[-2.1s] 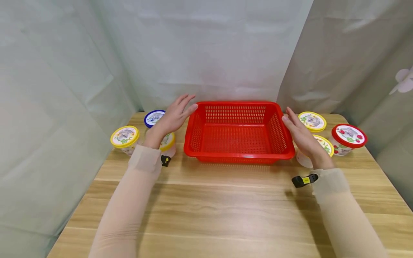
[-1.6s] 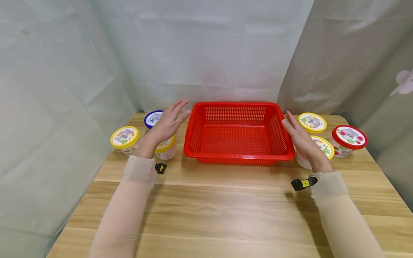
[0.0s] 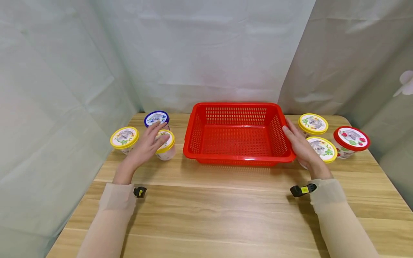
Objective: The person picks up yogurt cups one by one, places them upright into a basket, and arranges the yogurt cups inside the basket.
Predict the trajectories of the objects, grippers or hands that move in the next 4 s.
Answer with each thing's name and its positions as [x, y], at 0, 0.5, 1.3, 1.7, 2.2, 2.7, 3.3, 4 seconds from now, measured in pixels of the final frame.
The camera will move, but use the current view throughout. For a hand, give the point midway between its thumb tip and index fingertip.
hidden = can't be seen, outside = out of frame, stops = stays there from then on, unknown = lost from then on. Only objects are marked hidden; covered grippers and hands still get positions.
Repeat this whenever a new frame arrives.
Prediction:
yogurt cup with yellow lid: [165, 145] [165, 145] [163, 146] [163, 146] [163, 146] [163, 145] [163, 145] [162, 137]
left hand: [160, 130] [162, 140] [160, 144] [159, 145] [159, 145] [159, 145] [159, 145] [158, 135]

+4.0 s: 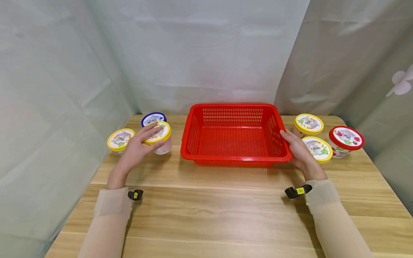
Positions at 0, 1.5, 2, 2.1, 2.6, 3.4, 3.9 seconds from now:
yogurt cup with yellow lid: [159, 138] [179, 117] [189, 114] [190, 114] [192, 110] [199, 103] [203, 102]
left hand: [155, 136] [174, 116] [184, 112] [186, 111] [189, 106] [196, 97] [201, 96]

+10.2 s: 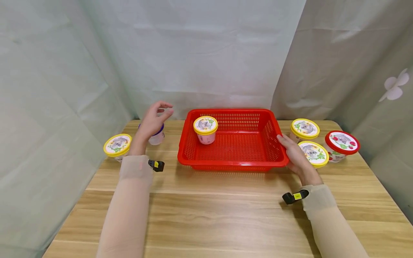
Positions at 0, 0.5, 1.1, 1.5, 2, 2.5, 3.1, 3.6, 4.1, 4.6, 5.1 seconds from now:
left hand: [164, 109] [151, 117] [146, 119] [137, 119] [123, 123] [117, 134] [117, 140] [117, 141] [119, 144] [119, 144] [120, 140]

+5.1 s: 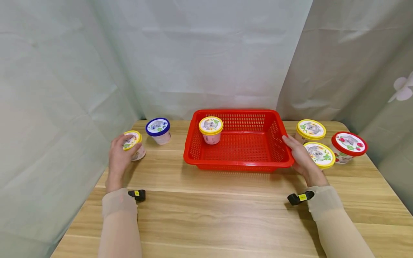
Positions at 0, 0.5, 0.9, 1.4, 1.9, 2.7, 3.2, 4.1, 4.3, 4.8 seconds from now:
yogurt cup with yellow lid: [132, 146] [135, 142] [139, 137] [143, 132] [148, 126] [161, 118] [170, 115] [186, 112] [192, 112] [199, 115]
left hand: [128, 140] [131, 136] [135, 132] [139, 127] [143, 122] [156, 112] [166, 111] [184, 109] [189, 109] [198, 112]

